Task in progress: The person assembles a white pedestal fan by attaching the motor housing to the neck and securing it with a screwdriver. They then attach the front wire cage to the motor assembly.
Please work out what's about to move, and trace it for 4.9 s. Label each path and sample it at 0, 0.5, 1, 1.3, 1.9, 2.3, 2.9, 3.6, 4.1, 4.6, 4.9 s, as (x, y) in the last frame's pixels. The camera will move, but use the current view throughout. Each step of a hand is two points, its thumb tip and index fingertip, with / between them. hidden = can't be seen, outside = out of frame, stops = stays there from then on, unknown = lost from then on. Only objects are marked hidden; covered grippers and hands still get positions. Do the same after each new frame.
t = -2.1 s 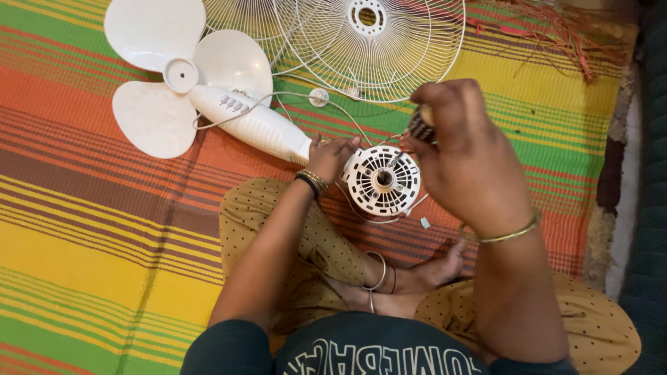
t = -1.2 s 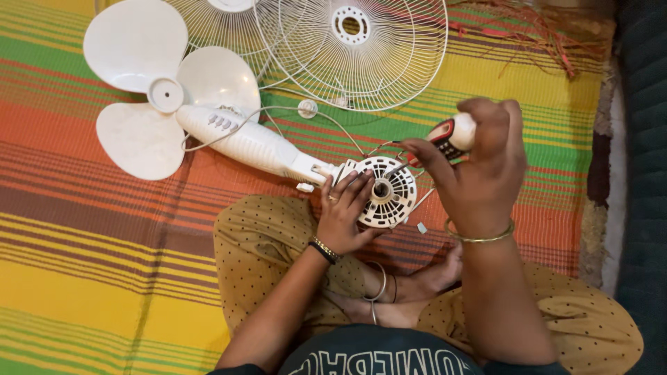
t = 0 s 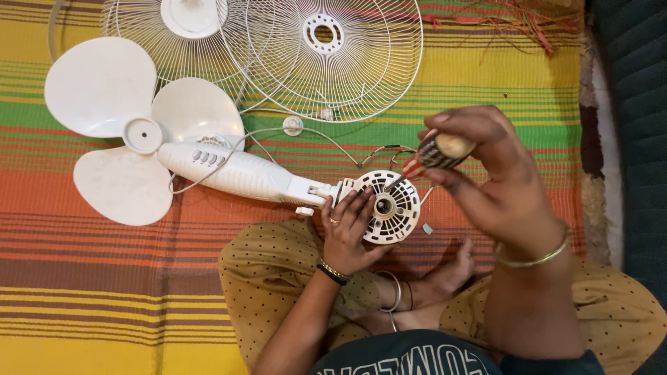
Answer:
screwdriver with flag-pattern handle: (425, 159) (418, 192) (425, 204) (458, 212) (570, 153) (471, 167) (463, 170) stops
white fan body with motor housing: (292, 187) (291, 198) (293, 212) (296, 217) (302, 213) (290, 204) (286, 172) (286, 168) (290, 181) (284, 181) (282, 188)
left hand: (394, 241)/(373, 195) (397, 248)/(368, 197) (397, 236)/(368, 187) (400, 240)/(372, 183) (390, 196)/(374, 182) (367, 178)/(361, 182) (387, 169)/(384, 166) (384, 183)/(390, 178) (383, 187)/(393, 185) (385, 201)/(395, 197) (392, 206)/(399, 203)
right hand: (427, 173)/(436, 128) (424, 188)/(413, 147) (396, 173)/(464, 124) (438, 192)/(518, 149) (594, 156)/(636, 147) (494, 165)/(491, 166) (381, 211)/(405, 141) (380, 225)/(407, 156) (375, 229)/(419, 165) (375, 233)/(414, 175) (379, 235)/(418, 176)

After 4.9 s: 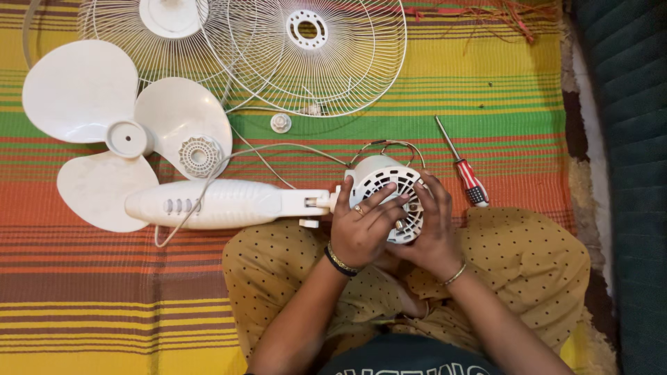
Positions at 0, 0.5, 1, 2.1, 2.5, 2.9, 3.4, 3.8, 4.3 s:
white fan body with motor housing: (283, 202) (296, 208) (294, 205) (288, 185) (296, 158) (310, 150) (339, 144) (340, 141) (348, 146)
left hand: (394, 214)/(400, 211) (395, 211)/(400, 203) (364, 193)/(349, 187) (360, 227)/(329, 204) (365, 201)/(346, 173) (354, 202)/(330, 169) (364, 210)/(344, 173) (370, 210)/(346, 168) (371, 212)/(344, 173)
right hand: (381, 241)/(418, 184) (398, 219)/(397, 194) (393, 208)/(391, 199) (422, 205)/(421, 200) (409, 222)/(409, 215) (388, 251)/(382, 239) (377, 210)/(371, 183) (373, 200)/(374, 178) (373, 204)/(367, 172)

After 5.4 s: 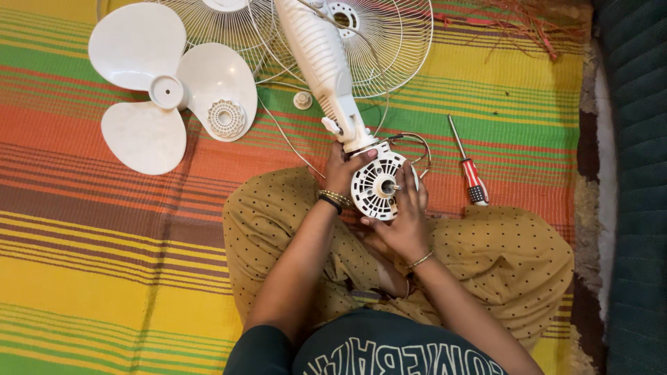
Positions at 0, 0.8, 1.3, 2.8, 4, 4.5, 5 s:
small dark screw: (495, 112) (495, 112) (495, 112) (379, 177) hidden hidden hidden
left hand: (373, 153)/(360, 135) (377, 164)/(362, 137) (372, 163)/(357, 138) (373, 175)/(352, 143) (368, 168)/(353, 145) (369, 170)/(355, 146) (372, 173)/(351, 148)
right hand: (364, 221)/(404, 167) (362, 224)/(404, 166) (529, 101)/(539, 90) (385, 182)/(383, 176) (376, 184)/(380, 178) (378, 185)/(385, 169) (379, 188)/(386, 178)

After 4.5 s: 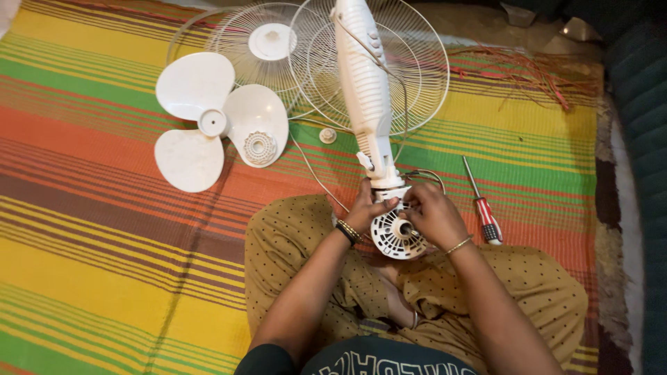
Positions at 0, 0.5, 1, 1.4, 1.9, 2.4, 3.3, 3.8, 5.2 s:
screwdriver with flag-pattern handle: (483, 205) (483, 205) (483, 205) (483, 205) (483, 205) (483, 205) (483, 205) (480, 198) (455, 248)
right hand: (403, 215)/(410, 200) (403, 218)/(411, 209) (396, 216)/(404, 211) (397, 216)/(405, 210) (399, 218)/(402, 210) (403, 218)/(403, 211) (473, 186)/(469, 180) (469, 210)/(502, 194) (460, 277)/(474, 263)

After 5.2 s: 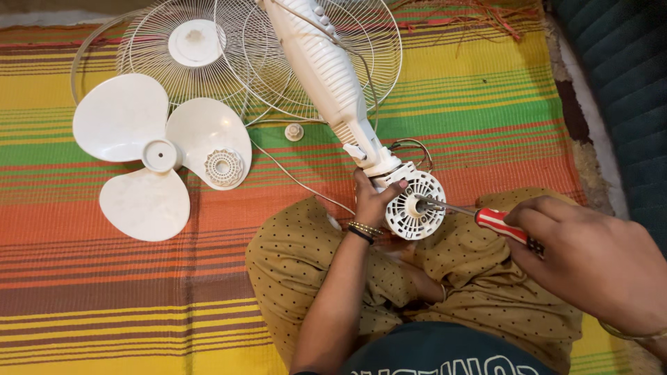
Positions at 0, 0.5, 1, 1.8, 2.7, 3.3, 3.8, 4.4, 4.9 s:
screwdriver with flag-pattern handle: (490, 218) (487, 214) (486, 216) (471, 200) (502, 191) (514, 177) (557, 193) (641, 197) outside
white fan body with motor housing: (352, 125) (353, 125) (354, 126) (342, 125) (341, 127) (345, 127) (333, 126) stops
left hand: (403, 181)/(375, 163) (404, 180)/(376, 162) (404, 181)/(376, 162) (396, 181)/(370, 161) (395, 182)/(369, 162) (393, 183)/(371, 160) (384, 180)/(365, 163) stops
right hand: (511, 248)/(518, 230) (511, 246)/(518, 225) (509, 248)/(503, 210) (463, 255)/(479, 195) (478, 205)/(499, 160) (470, 185)/(535, 122) (451, 201)/(495, 132) (504, 209)/(498, 186) (516, 236)/(528, 215)

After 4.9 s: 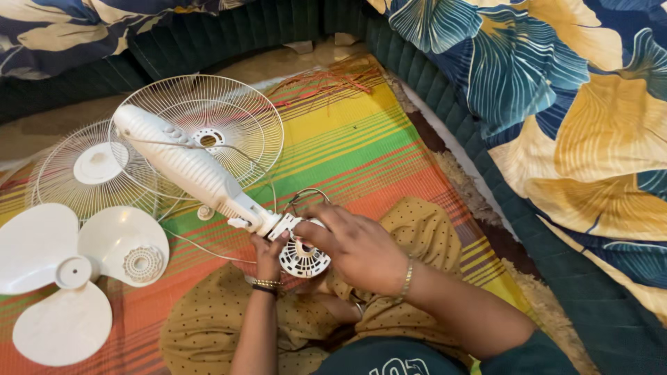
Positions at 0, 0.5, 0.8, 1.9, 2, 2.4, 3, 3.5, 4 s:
screwdriver with flag-pattern handle: (308, 230) (336, 277) (344, 265) (316, 272) (319, 258) (317, 255) (302, 249) (305, 242) (327, 243)
white fan body with motor housing: (229, 198) (239, 210) stops
left hand: (284, 233)/(267, 224) (297, 236)/(276, 226) (300, 233)/(278, 230) (294, 231)/(270, 228) (295, 229)/(272, 228) (296, 232)/(271, 229) stops
right hand: (317, 250)/(303, 232) (353, 284)/(348, 264) (348, 263)/(353, 223) (322, 275)/(330, 212) (324, 266)/(332, 224) (322, 262)/(327, 205) (321, 258)/(330, 217) (325, 256)/(320, 231) (344, 263)/(358, 230)

